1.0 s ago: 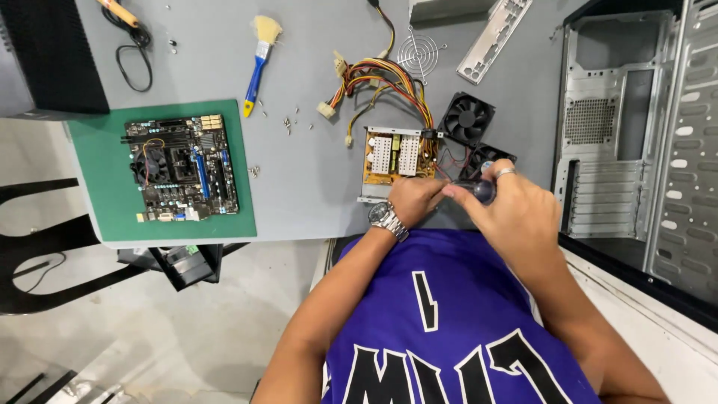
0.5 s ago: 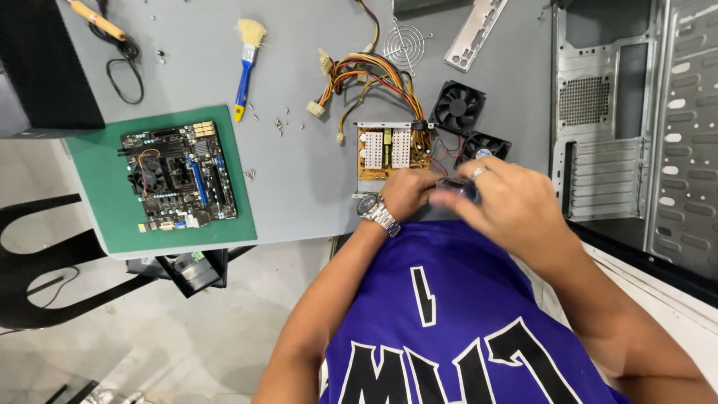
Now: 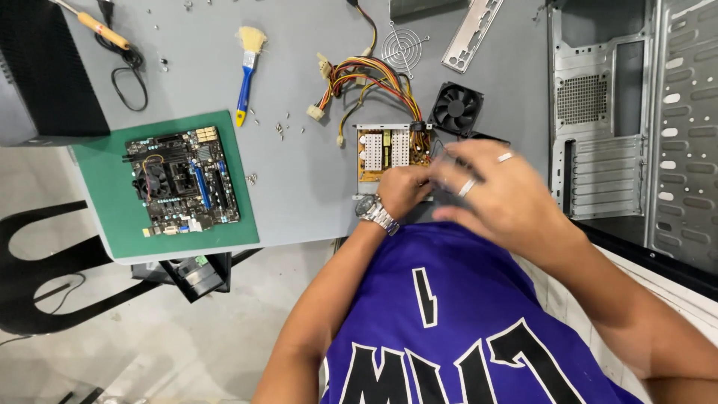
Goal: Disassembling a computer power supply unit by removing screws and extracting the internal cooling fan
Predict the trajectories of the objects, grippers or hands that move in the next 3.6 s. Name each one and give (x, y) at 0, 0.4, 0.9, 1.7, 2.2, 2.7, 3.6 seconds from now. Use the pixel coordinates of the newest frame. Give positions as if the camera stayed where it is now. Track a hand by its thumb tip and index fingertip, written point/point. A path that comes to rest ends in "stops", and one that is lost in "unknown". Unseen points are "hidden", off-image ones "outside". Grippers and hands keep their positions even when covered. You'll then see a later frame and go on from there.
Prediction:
screwdriver with dark handle: (445, 189) (441, 188) (436, 186) (445, 188) (455, 171) (464, 156) (466, 159)
right hand: (434, 208)/(435, 167) (456, 204)/(427, 215) (462, 193)/(435, 217) (432, 203)/(421, 172) (437, 189)/(430, 164) (441, 165)/(451, 146) (445, 165)/(455, 150)

